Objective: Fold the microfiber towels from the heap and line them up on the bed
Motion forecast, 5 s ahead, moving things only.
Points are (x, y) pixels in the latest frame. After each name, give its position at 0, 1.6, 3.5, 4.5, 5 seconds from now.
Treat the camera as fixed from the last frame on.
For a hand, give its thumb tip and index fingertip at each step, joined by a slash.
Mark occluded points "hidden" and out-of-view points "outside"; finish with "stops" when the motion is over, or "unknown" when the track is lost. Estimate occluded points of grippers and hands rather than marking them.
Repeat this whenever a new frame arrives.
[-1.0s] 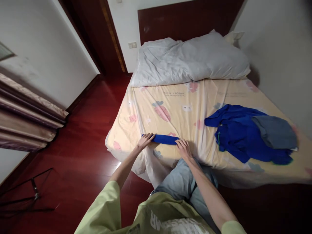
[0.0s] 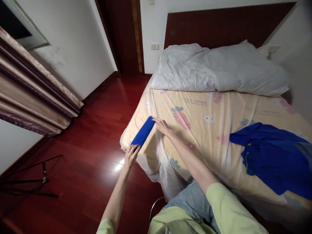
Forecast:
folded royal blue towel: (143, 133) (149, 131) stops
gray-blue towel with white lettering: (306, 152) (306, 152) (218, 206) (240, 228) (244, 223)
left hand: (136, 150)/(141, 146) (194, 189)/(198, 187) (217, 223)/(208, 203) (202, 178)/(205, 172) (157, 164)/(161, 155)
right hand: (157, 124)/(151, 121) (274, 188)/(270, 181) (230, 223)/(231, 219) outside outside

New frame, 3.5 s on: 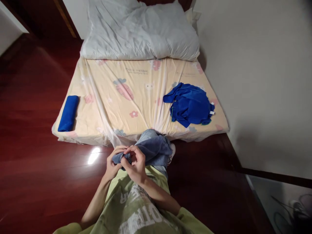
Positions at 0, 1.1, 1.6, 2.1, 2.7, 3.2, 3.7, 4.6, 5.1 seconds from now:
gray-blue towel with white lettering: (148, 151) (163, 157) (165, 154) (129, 146) (126, 132) (115, 121) (120, 124) (121, 84) (125, 113)
left hand: (122, 162)/(125, 152) (129, 137)/(131, 132) (81, 141)/(84, 132) (42, 143)/(43, 138) (32, 123)/(35, 121) unknown
right hand: (122, 157)/(124, 155) (200, 161)/(202, 165) (215, 143)/(219, 137) (211, 128)/(210, 127) (198, 112)/(199, 113) (194, 106)/(194, 106) (202, 108)/(201, 111) (196, 82)/(202, 77) (166, 122)/(170, 122)

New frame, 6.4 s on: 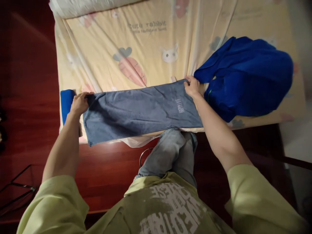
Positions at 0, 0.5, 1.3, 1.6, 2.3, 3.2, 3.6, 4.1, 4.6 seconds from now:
gray-blue towel with white lettering: (141, 110) (140, 106) stops
left hand: (88, 96)/(87, 95) (82, 82)/(79, 85) (108, 96)/(102, 89) (105, 120)/(98, 112) (93, 136)/(98, 131) (128, 123)/(119, 113) (147, 162)/(147, 152) (154, 169)/(153, 162) (156, 174)/(153, 160)
right hand: (183, 81)/(183, 78) (190, 73)/(193, 73) (172, 90)/(175, 81) (182, 108)/(184, 98) (186, 125)/(188, 115) (185, 123)/(189, 114) (182, 130)/(184, 121) (155, 159)/(153, 151) (145, 136)/(146, 134)

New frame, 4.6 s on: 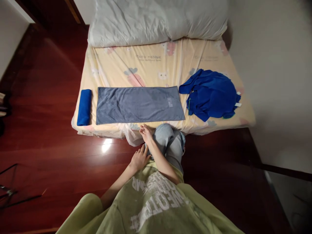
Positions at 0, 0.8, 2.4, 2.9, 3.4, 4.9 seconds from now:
gray-blue towel with white lettering: (139, 105) (139, 105) (142, 102) (142, 95) (140, 65) (138, 111)
left hand: (151, 156)/(149, 146) (140, 93)/(139, 92) unknown
right hand: (144, 125)/(144, 125) (143, 121)/(143, 123) (142, 120)/(140, 122) (153, 115)/(150, 119) (214, 36)/(203, 57) (178, 71)/(183, 75)

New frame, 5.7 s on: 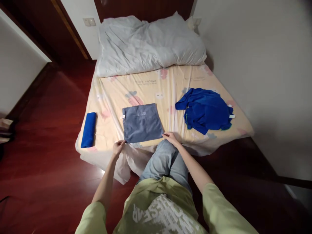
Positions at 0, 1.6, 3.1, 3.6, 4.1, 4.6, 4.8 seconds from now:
left hand: (127, 140)/(126, 142) (122, 108)/(122, 109) (131, 111)/(129, 105) (133, 140)/(132, 131) (128, 147)/(132, 140) (127, 143)/(131, 135) (126, 143)/(130, 136)
right hand: (161, 134)/(163, 136) (163, 133)/(163, 135) (147, 110)/(147, 105) (155, 132)/(153, 126) (161, 139)/(157, 131) (162, 137)/(156, 131) (162, 136)/(157, 131)

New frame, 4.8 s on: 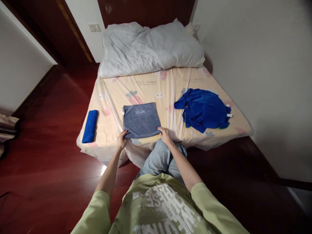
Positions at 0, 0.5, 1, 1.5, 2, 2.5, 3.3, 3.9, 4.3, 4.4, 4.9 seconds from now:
left hand: (125, 139)/(130, 133) (125, 134)/(127, 130) (124, 133)/(125, 133) (124, 132)/(124, 133) (123, 132)/(124, 133) (131, 137)/(132, 131) (128, 132)/(132, 126) (123, 142)/(126, 137) (124, 137)/(124, 134) (123, 135)/(123, 135) (123, 133)/(123, 134)
right hand: (161, 133)/(156, 129) (162, 132)/(157, 128) (162, 130)/(160, 129) (161, 127)/(160, 129) (161, 127)/(160, 127) (158, 132)/(154, 127) (158, 129)/(153, 125) (160, 137)/(156, 129) (161, 133)/(158, 128) (160, 132)/(159, 128) (159, 131)/(161, 126)

